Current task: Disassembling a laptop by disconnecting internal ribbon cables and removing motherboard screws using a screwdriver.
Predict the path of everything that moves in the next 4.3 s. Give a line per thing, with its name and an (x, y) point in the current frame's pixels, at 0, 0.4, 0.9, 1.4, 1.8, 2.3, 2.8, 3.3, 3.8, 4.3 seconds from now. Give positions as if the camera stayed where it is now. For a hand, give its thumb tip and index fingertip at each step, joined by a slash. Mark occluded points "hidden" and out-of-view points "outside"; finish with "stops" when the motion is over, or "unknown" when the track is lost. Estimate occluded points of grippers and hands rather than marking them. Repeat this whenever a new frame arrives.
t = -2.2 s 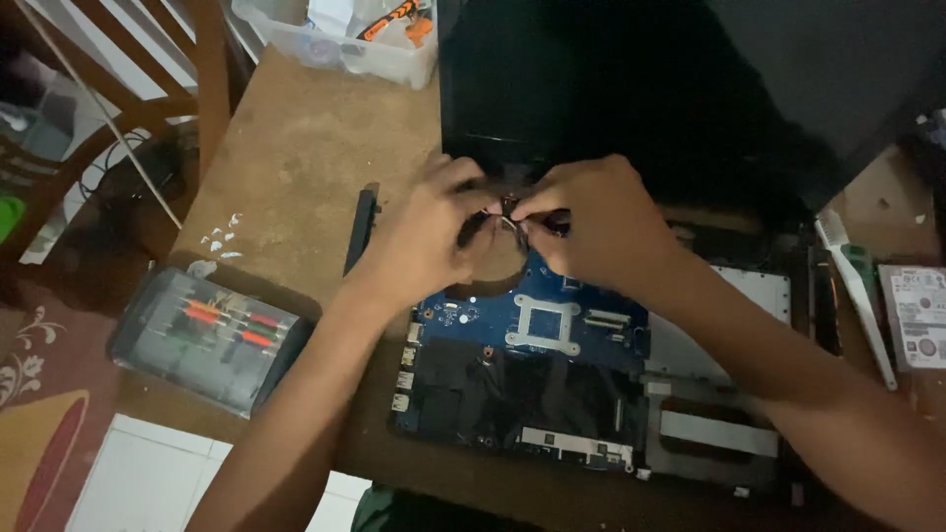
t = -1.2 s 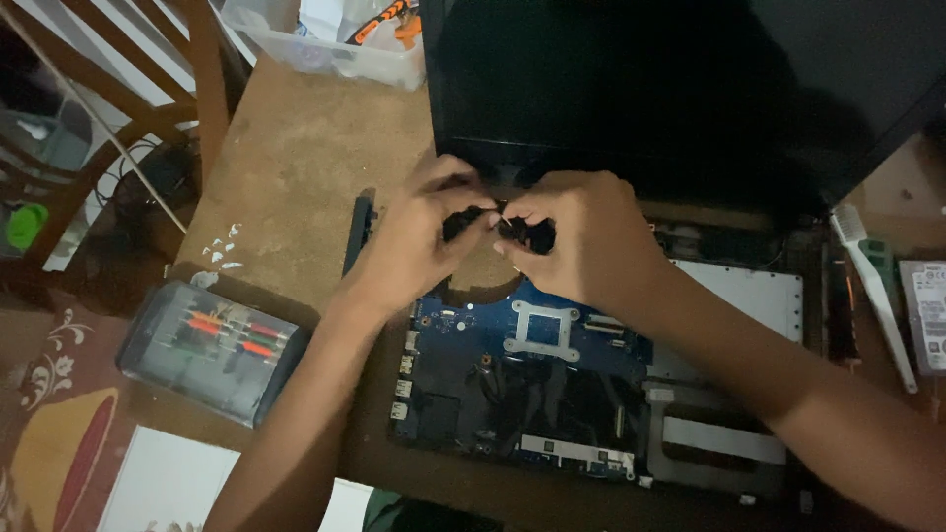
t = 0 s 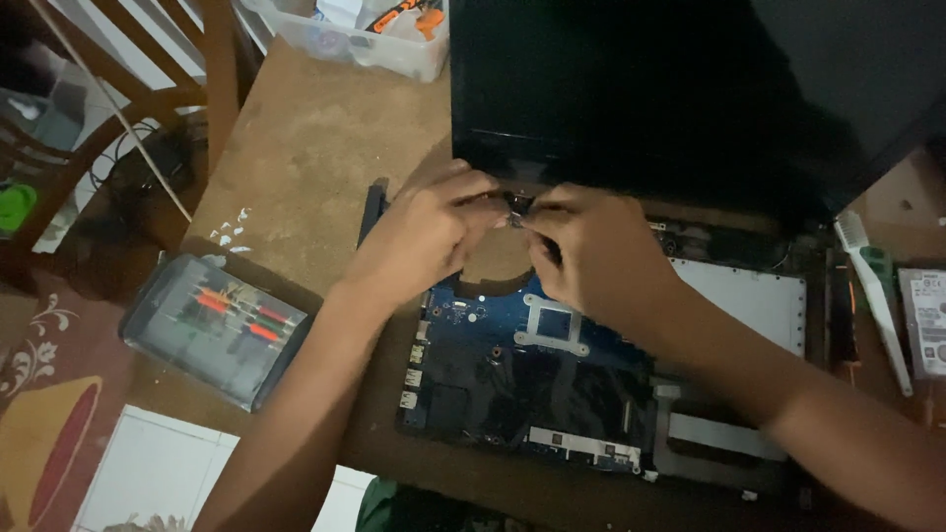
left hand: (487, 225)/(496, 221) (502, 223)/(498, 224) (492, 233)/(501, 239) (486, 227)/(492, 226) (485, 236)/(488, 235) (500, 231)/(494, 229) (481, 234)/(487, 238) (491, 229)/(497, 234) (497, 230)/(495, 226) (499, 232)/(499, 234)
right hand: (520, 236)/(527, 236) (526, 262)/(531, 252) (530, 256)/(534, 236) (527, 228)/(523, 220) (520, 228)/(516, 217) (524, 222)/(520, 217) (521, 212)/(518, 206) (516, 217)/(514, 203) (513, 210)/(507, 208) (515, 219)/(514, 212)

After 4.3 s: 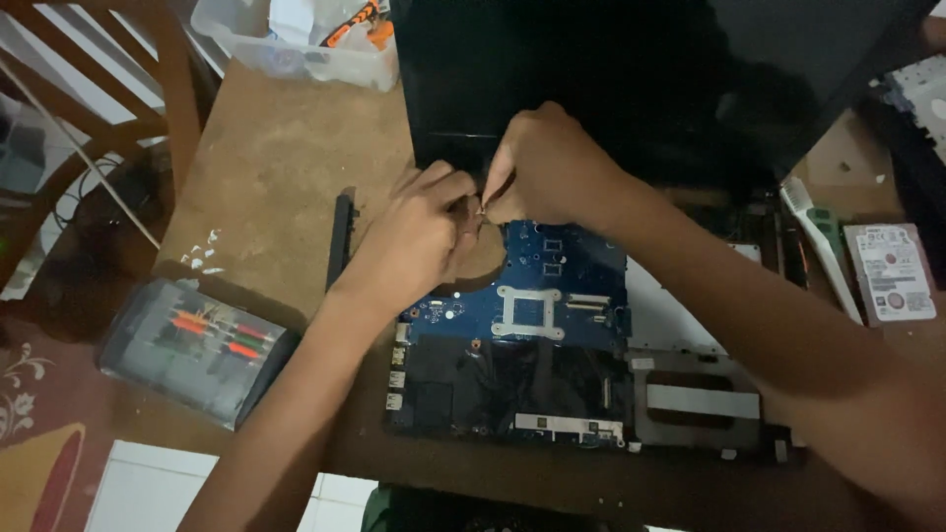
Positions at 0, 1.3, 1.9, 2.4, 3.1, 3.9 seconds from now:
left hand: (470, 226)/(470, 228) (468, 219)/(468, 210) stops
right hand: (485, 213)/(483, 206) (479, 198)/(474, 199) (472, 233)/(482, 201) (487, 196)/(476, 208) (483, 201)/(471, 198) (495, 205)/(487, 210)

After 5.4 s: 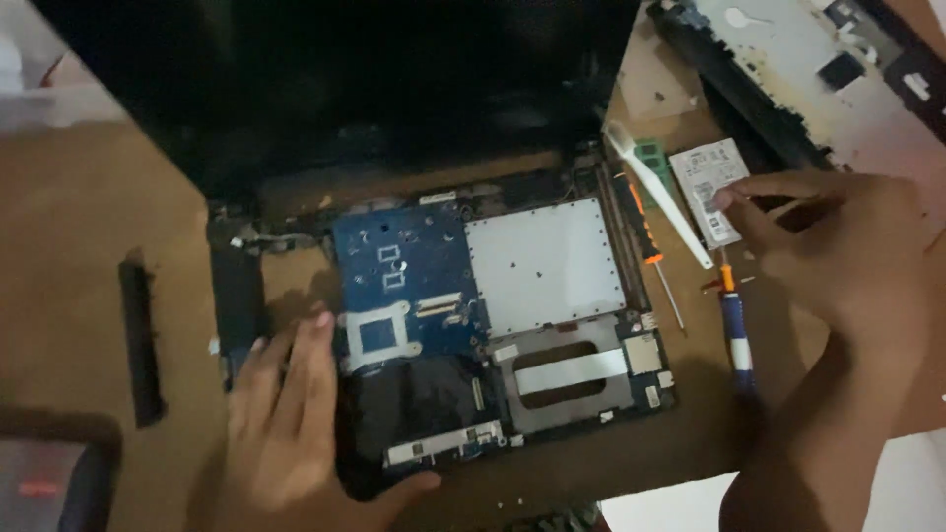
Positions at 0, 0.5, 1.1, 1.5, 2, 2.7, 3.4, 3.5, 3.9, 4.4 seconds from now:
tiny black screw: (538, 273) (538, 273) (538, 273) (538, 273) (545, 279) (530, 276) (462, 213) (450, 207) (450, 213) (461, 213)
left hand: (443, 476)/(328, 318) (330, 336)/(329, 324) (321, 360)/(324, 333) (424, 447)/(324, 336) (436, 451)/(338, 340) (424, 430)/(340, 344) (428, 435)/(341, 339) (425, 434)/(340, 337) (422, 436)/(342, 340) (430, 434)/(342, 335)
right hand: (726, 193)/(737, 197) (714, 260)/(716, 260) (659, 268)/(665, 270) (577, 285)/(582, 282) (568, 281)/(541, 272) (544, 269)/(530, 271) (450, 206)/(468, 213) (449, 191)/(447, 203) (475, 193)/(448, 208) (501, 201)/(459, 199)

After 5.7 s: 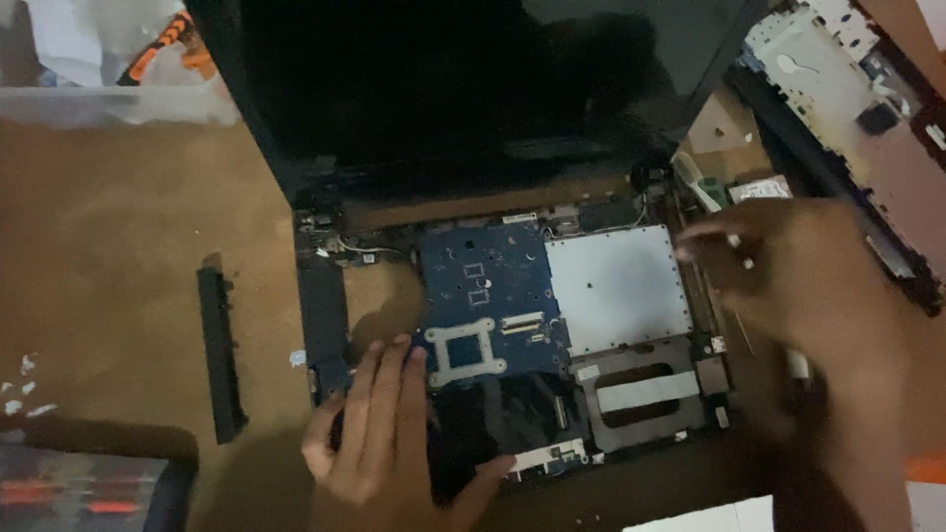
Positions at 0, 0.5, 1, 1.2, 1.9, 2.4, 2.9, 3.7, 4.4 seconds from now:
tiny black screw: (590, 285) (576, 285) (487, 338) (361, 388) (330, 407) (326, 436) (326, 426) hidden hidden
left hand: (516, 455)/(416, 349) (405, 467)/(299, 445) (408, 498)/(330, 464) (417, 505)/(328, 448) (414, 505)/(338, 480) (409, 508)/(338, 482) (413, 514)/(337, 485) (421, 503)/(338, 468) (425, 482)/(340, 425)
right hand: (695, 250)/(677, 247) (594, 280)/(577, 284) (511, 329)/(493, 331) (378, 359)/(361, 384) (341, 373)/(331, 405) (330, 412)/(338, 436) (348, 409)/(327, 426) (449, 414)/(376, 415) (739, 245)/(745, 247)

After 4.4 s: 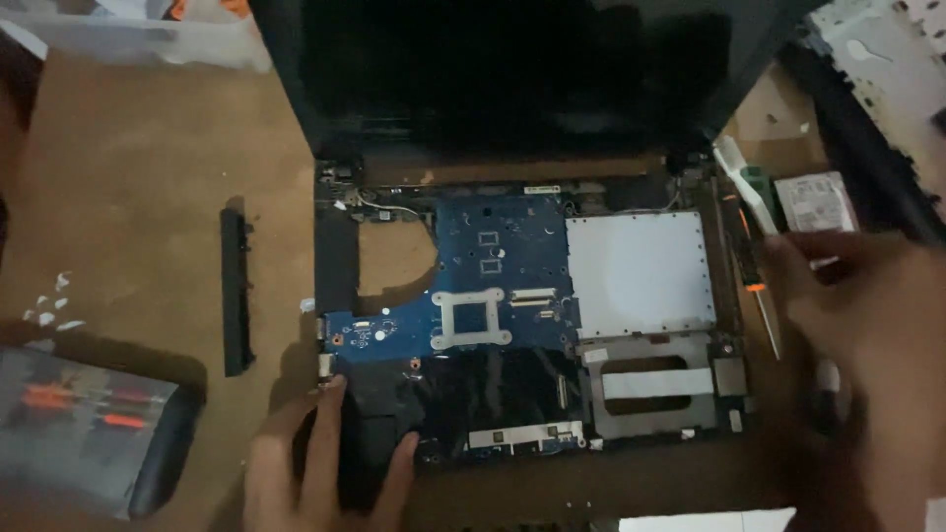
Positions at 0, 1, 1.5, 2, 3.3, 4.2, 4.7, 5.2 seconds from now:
black and orange screwdriver: (751, 273) (385, 332) (339, 338) (337, 335) (339, 337) (343, 352) (325, 365) (424, 213)
left hand: (415, 445)/(337, 377) (404, 436)/(316, 397) (390, 444)/(294, 409) (385, 446)/(294, 414) (383, 448)/(322, 408) (360, 449)/(312, 416) (340, 439)/(316, 401) (370, 433)/(329, 396)
right hand: (774, 242)/(782, 246) (376, 382)/(351, 346) (320, 374)/(307, 351) (330, 372)/(310, 349) (341, 358)/(315, 340) (335, 381)/(307, 357) (307, 390)/(284, 378) (437, 184)/(426, 129)

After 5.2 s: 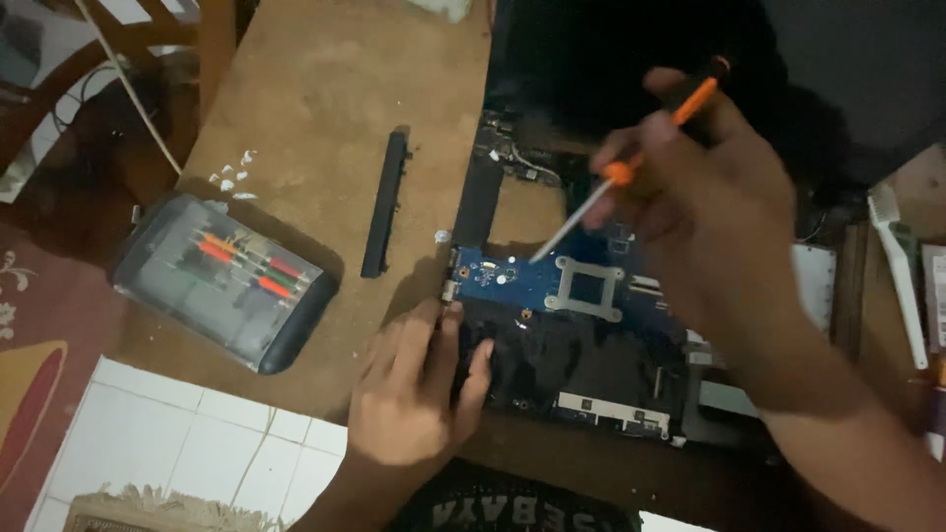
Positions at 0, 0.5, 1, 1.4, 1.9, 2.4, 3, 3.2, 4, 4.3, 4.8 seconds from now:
black and orange screwdriver: (639, 155) (730, 194) (762, 218) outside (864, 354) stops
blue and white precision screwdriver: (937, 414) (937, 414) (937, 414) (937, 414) (937, 414) outside (528, 264) (518, 280) (500, 297) (471, 292) (463, 314)
left hand: (486, 355)/(458, 313) (489, 358)/(466, 315) (484, 360)/(463, 317) (477, 349)/(455, 320) (475, 353)/(448, 322) (490, 348)/(453, 302) (477, 348)/(432, 314) (476, 348)/(433, 315) (477, 350)/(432, 316) (453, 337)/(435, 299) (474, 310)/(468, 295)
right hand: (657, 132)/(644, 87) (757, 181)/(732, 113) (790, 209)/(750, 123) (918, 348)/outside (908, 360)/(928, 405) (877, 320)/(871, 287) (491, 286)/(484, 295) (488, 297)/(480, 306) (475, 298)/(467, 309) (437, 330)/(460, 287) (439, 318)/(475, 303)

